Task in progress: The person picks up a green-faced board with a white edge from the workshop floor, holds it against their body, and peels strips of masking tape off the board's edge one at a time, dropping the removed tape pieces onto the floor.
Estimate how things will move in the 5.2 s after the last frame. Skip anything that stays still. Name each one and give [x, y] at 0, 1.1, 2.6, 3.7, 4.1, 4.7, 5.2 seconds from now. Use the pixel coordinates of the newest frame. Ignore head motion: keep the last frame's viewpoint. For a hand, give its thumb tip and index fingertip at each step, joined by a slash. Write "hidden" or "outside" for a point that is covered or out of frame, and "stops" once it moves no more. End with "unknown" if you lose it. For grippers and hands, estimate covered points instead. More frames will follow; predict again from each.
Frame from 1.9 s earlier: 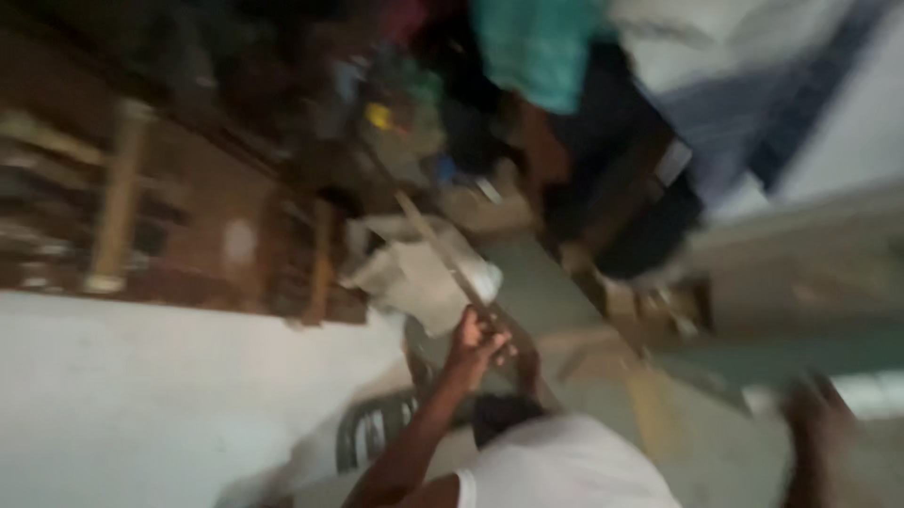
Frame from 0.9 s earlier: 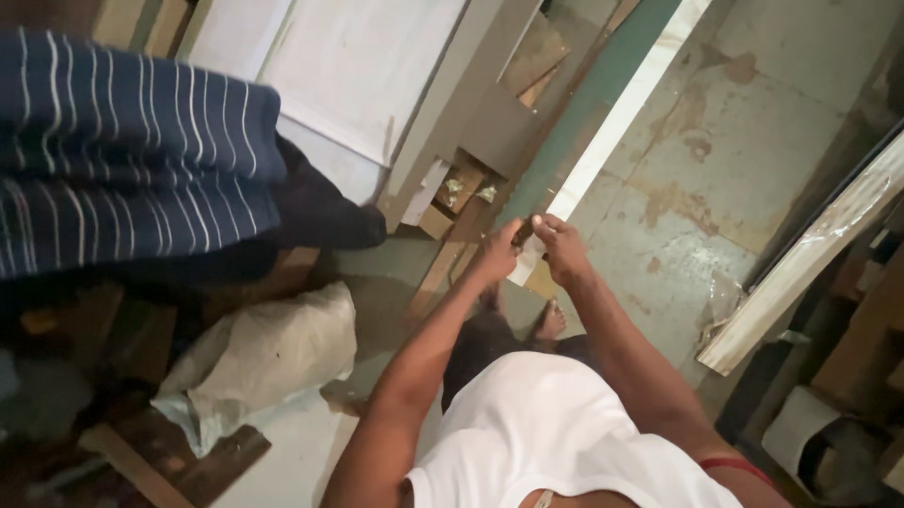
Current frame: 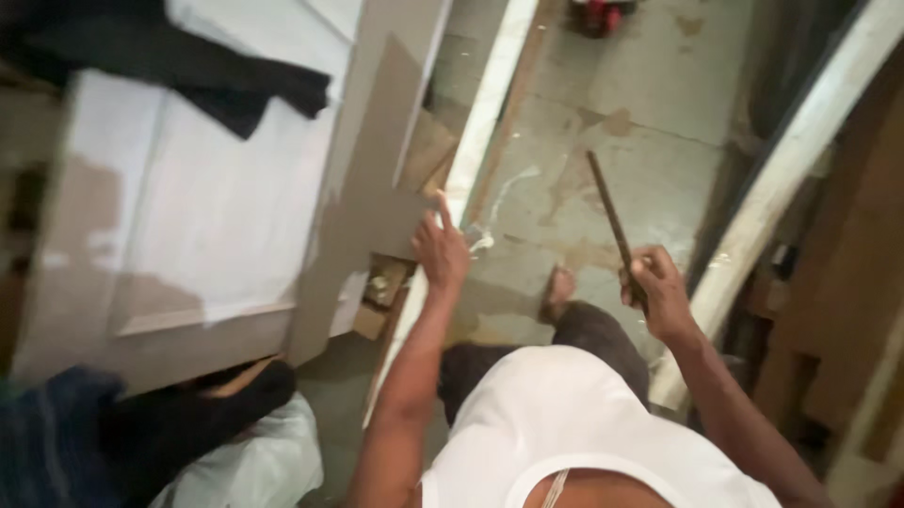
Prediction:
flat metal hand file: [616, 229] outside outside outside outside [533, 27] outside
green board with white edge: [469, 148] [422, 114] [432, 144] [415, 110] [427, 124] [428, 119] [422, 104]
left hand: [453, 227]/[436, 184] outside/[491, 25] [541, 73]/[484, 35] [515, 45]/[443, 21] [523, 73]/[468, 21] [503, 56]/[489, 36] [513, 50]/[477, 5]
right hand: [630, 266]/[629, 261] outside outside outside outside outside/[539, 1] outside

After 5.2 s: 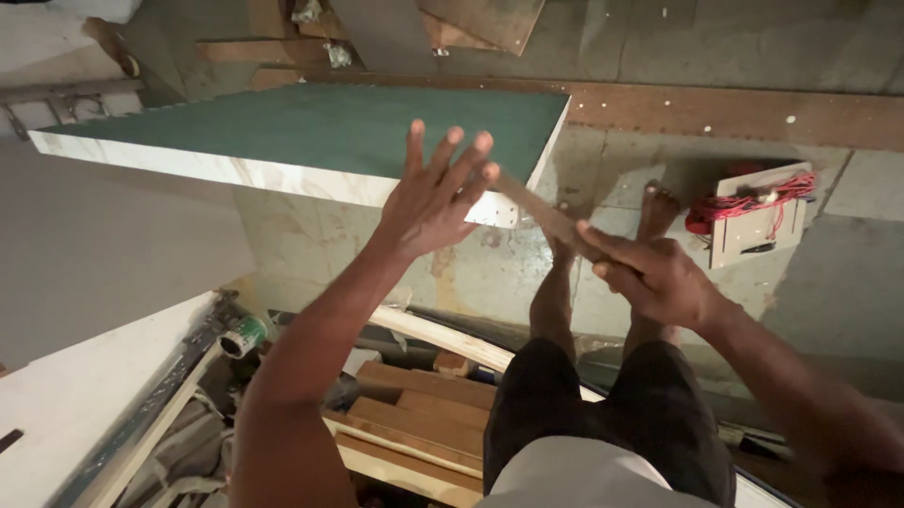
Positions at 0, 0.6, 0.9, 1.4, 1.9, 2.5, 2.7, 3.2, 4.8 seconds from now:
flat metal hand file: [542, 213] [509, 217] [513, 196] [485, 216] [554, 221] [530, 166] [504, 184] [506, 161] [543, 113]
green board with white edge: [325, 138] [324, 141] [325, 136] [328, 135] [301, 141] [235, 167] [237, 167] [227, 167] [255, 165]
left hand: [478, 210]/[496, 167] [473, 222]/[487, 160] [475, 212]/[502, 144] [472, 204]/[500, 163] [487, 212]/[446, 106] [457, 178]/[390, 87] [461, 179]/[392, 93] [455, 178]/[390, 86] [435, 209]/[420, 176]
right hand: [603, 271]/[590, 226] [552, 270]/[545, 224] [547, 256]/[543, 213] [514, 269]/[515, 228] [596, 290]/[596, 245] [587, 240]/[563, 192] [567, 247]/[534, 212] [571, 230]/[538, 197] [516, 173]/[528, 162]

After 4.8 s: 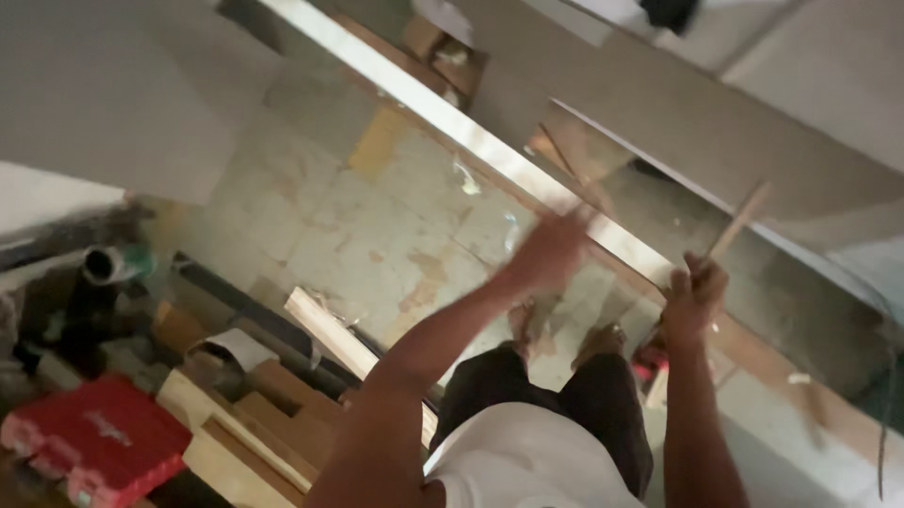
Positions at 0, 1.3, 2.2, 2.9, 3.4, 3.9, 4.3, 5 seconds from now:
flat metal hand file: [732, 230] hidden [272, 23] [300, 32] [290, 28] [279, 28] [276, 22] [285, 19]
green board with white edge: [466, 137] [450, 100] [370, 63] [344, 50] [338, 56] [339, 63] [340, 65] [345, 68]
left hand: [578, 249]/[590, 221] [313, 30]/[318, 28] [344, 48]/[395, 51] [304, 32]/[296, 51] [276, 35]/[288, 38] [278, 40]/[291, 34] [269, 28]/[290, 25] [283, 41]/[296, 32]
right hand: [681, 255]/[696, 253] [464, 266]/[467, 267] [232, 11]/[253, 31] outside/[284, 28] [266, 4]/[283, 35] [256, 12]/[276, 35] [258, 8]/[276, 34] [265, 3]/[283, 30]

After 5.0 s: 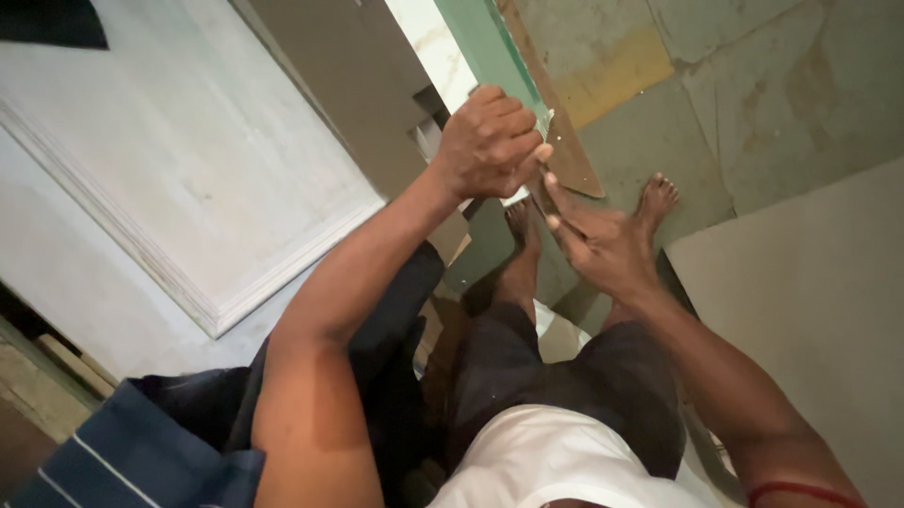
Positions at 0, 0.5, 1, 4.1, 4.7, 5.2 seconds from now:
flat metal hand file: [538, 192] [599, 150] [537, 181] [539, 189] [535, 151] [545, 196]
green board with white edge: [459, 45] [510, 92] [486, 79] hidden hidden hidden
left hand: [545, 148]/[518, 149] [543, 130]/[542, 48] outside unknown
right hand: [554, 224]/[550, 180] [582, 231]/[602, 186] [543, 250]/[554, 209] [534, 253]/[545, 213] [560, 249]/[563, 196] [572, 249]/[567, 205]

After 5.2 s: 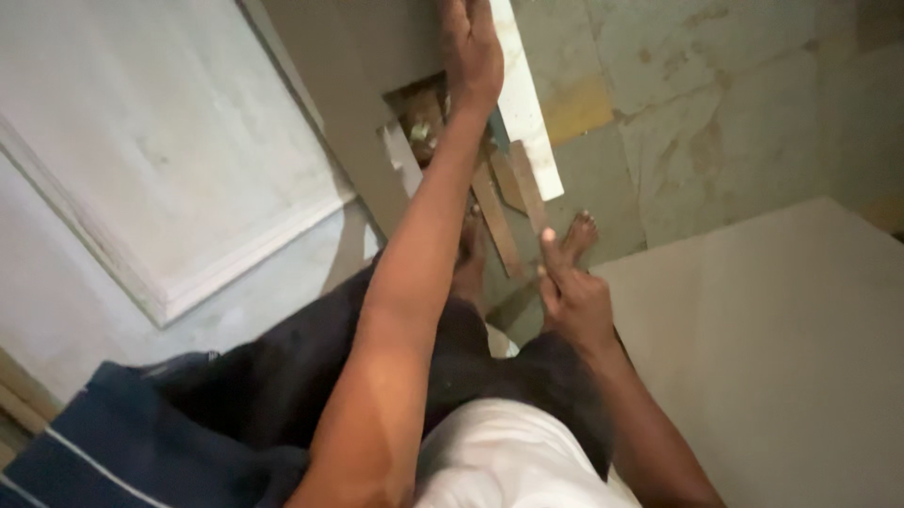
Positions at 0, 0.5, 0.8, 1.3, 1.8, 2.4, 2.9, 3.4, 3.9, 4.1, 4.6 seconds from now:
flat metal hand file: [533, 198] [552, 121] [554, 74] [516, 77] [521, 87] [520, 98] [526, 103] [524, 103] [553, 148] [534, 224] [531, 206]
green board with white edge: hidden [500, 92] [480, 57] [479, 61] [469, 77] [471, 84] [476, 89] [480, 93] [493, 99] [503, 92] [510, 94]
right hand: [547, 250]/[556, 206] [552, 216]/[567, 162] [529, 155]/[561, 124] [485, 147]/[510, 122] [479, 151]/[507, 132] [488, 152]/[508, 137] [488, 152]/[520, 138] [495, 152]/[526, 136] [552, 221]/[568, 158] [542, 274]/[541, 222] [554, 245]/[550, 183]

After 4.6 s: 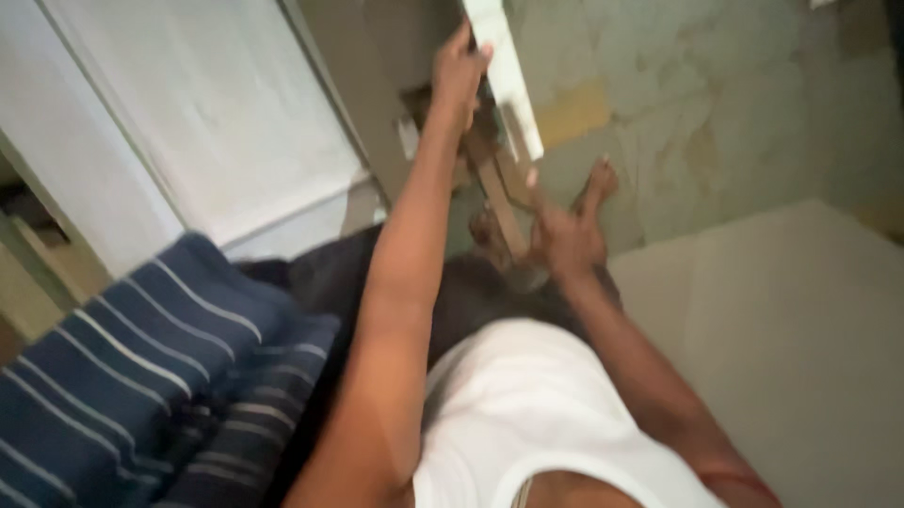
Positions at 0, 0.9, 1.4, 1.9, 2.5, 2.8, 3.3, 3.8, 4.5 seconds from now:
flat metal hand file: [518, 151] outside outside outside hidden hidden hidden hidden hidden
green board with white edge: [506, 68] outside outside outside outside outside outside outside outside
left hand: [502, 29]/outside [509, 130]/[449, 93] [492, 138]/[456, 141] [447, 155]/[452, 167] [488, 201]/[474, 178] [499, 173]/[483, 173] [555, 211]/[526, 172] [559, 27]/[502, 102] outside
right hand: [538, 190]/[532, 126] outside outside outside outside outside outside outside outside

